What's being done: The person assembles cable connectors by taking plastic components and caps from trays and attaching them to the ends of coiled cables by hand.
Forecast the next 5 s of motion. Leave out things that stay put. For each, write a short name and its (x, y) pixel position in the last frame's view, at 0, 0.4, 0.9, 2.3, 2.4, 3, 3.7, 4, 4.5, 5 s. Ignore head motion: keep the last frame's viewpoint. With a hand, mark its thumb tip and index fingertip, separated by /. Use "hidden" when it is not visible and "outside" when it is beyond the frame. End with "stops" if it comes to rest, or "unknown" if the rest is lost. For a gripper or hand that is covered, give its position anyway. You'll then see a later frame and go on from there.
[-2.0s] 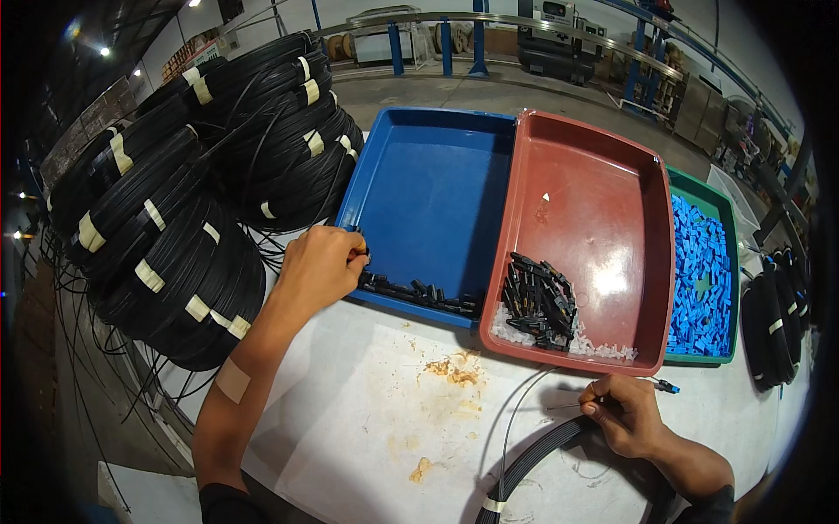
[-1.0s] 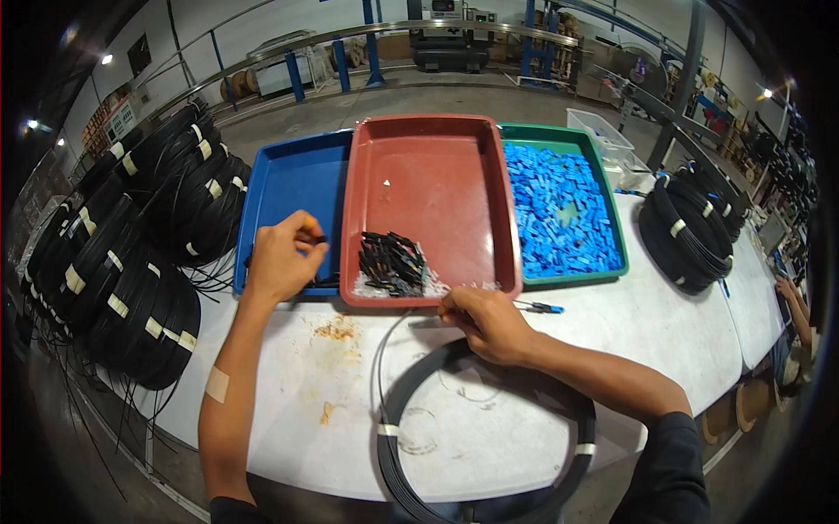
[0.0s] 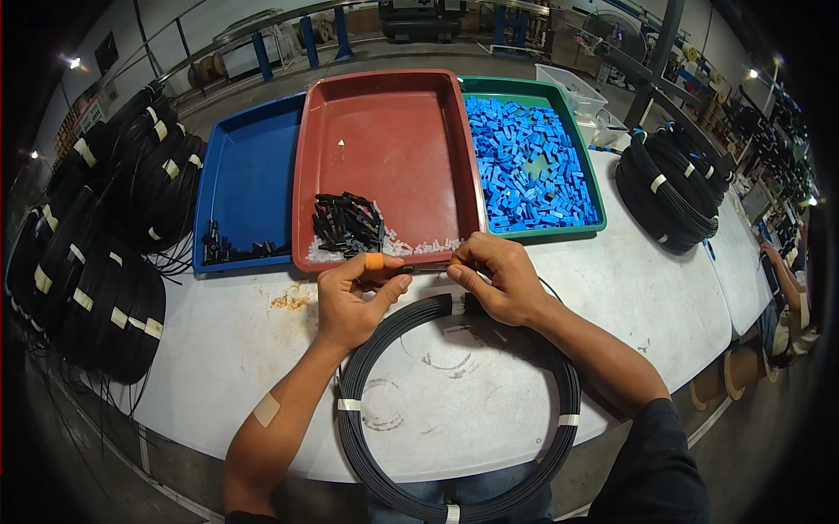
small black connector boot: (405, 270) (408, 275) (427, 284) hidden hidden hidden hidden hidden hidden hidden
black connector body: hidden hidden hidden hidden hidden (346, 204) (411, 252) (420, 267) stops
left hand: (405, 280)/(398, 265) (409, 285)/(402, 268) (415, 292)/(415, 281) (328, 218)/(323, 210) (335, 221)/(329, 211) (334, 224)/(342, 199) (415, 262)/(416, 238) (428, 280)/(420, 249) (435, 289)/(425, 263) (429, 280)/(408, 238)
right hand: (451, 272)/(459, 267) (450, 276)/(457, 270) (446, 285)/(445, 273) (458, 299)/(450, 286) (458, 300)/(450, 286) (452, 301)/(444, 289) (455, 274)/(447, 263) stops

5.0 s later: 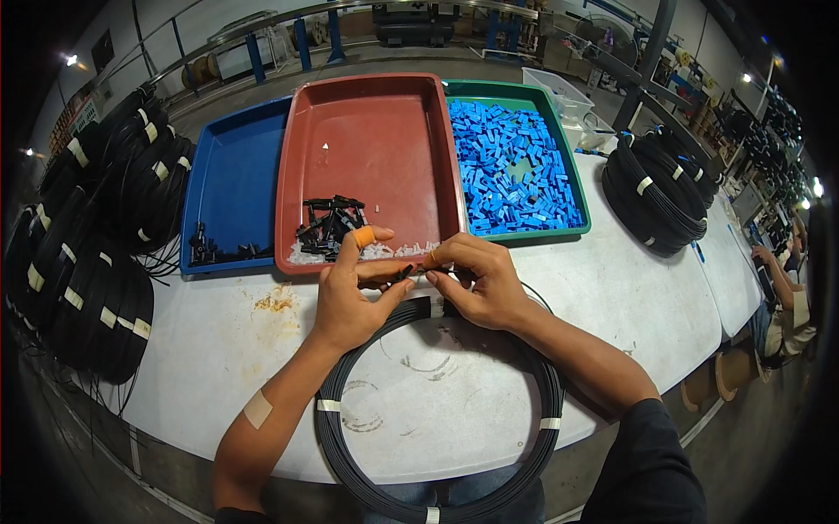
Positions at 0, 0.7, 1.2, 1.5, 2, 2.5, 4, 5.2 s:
black connector body: (401, 275) (410, 284) (412, 286) (407, 282) (393, 283) (384, 276) (397, 309) (425, 295)
left hand: (409, 283)/(388, 241) (402, 290)/(405, 254) (403, 291)/(405, 255) (405, 290)/(400, 239) (404, 295)/(393, 244) (398, 284)/(380, 248) (424, 306)/(404, 282) (421, 301)/(417, 291)
right hand: (434, 276)/(430, 264) (433, 285)/(429, 276) (431, 286)/(429, 281) (434, 282)/(430, 276) (432, 289)/(424, 280) (435, 289)/(427, 268) (442, 297)/(436, 290) (442, 290)/(439, 280)

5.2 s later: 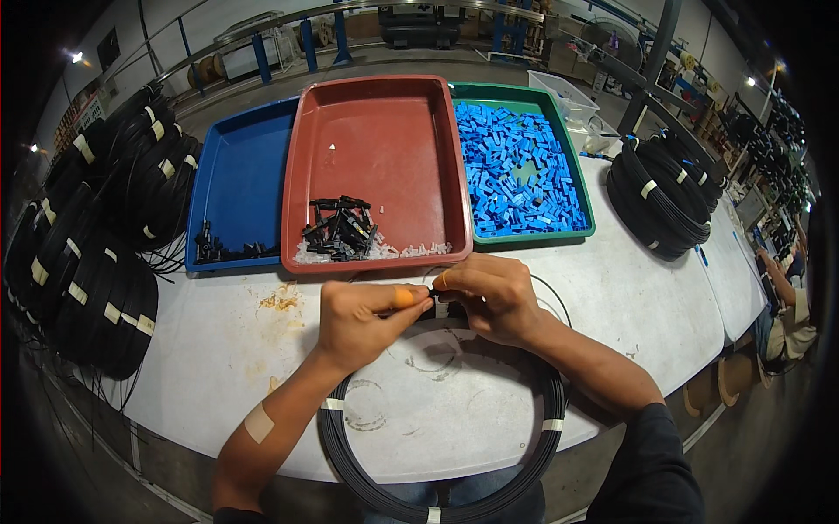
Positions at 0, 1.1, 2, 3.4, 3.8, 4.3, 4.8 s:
coiled black cable with tape bands: (422, 321) (420, 327) (418, 309) (402, 316) (399, 319) (408, 312) (413, 310)
black connector body: (429, 296) (425, 302) (406, 288) (395, 300) (396, 304) (399, 297) (408, 285)
blue connector cap: hidden hidden hidden hidden hidden (424, 190) (380, 278)
left hand: (424, 301)/(420, 291) (419, 315)/(418, 306) (402, 297)/(389, 246) (450, 208)/(451, 192) (489, 218)/(491, 207) (434, 193)/(428, 181) (388, 280)/(382, 268)
right hand: (445, 291)/(443, 281) (436, 306)/(434, 289) (455, 292)/(421, 282) (424, 303)/(412, 290) (420, 309)/(410, 296) (441, 312)/(411, 289) (451, 296)/(423, 281)

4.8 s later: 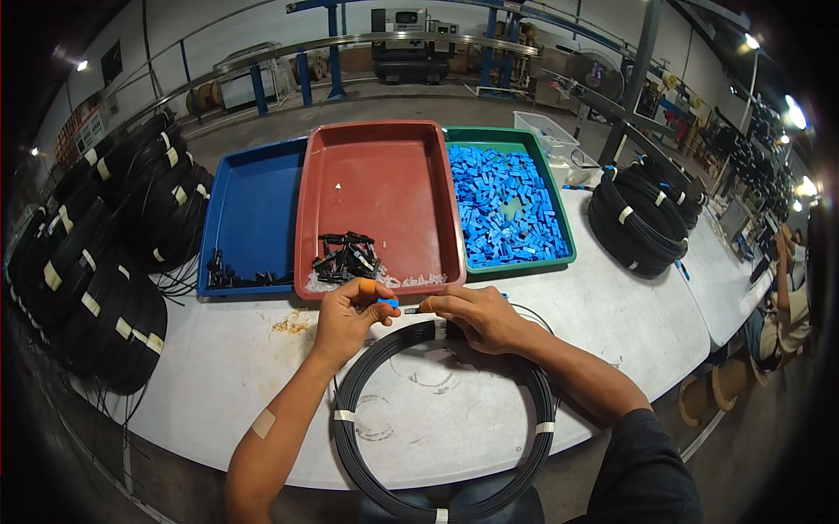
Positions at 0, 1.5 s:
blue connector cap: (388, 304) (397, 320)
left hand: (395, 305)/(389, 295) (405, 322)/(392, 309)
right hand: (450, 319)/(426, 306) (457, 341)/(417, 324)

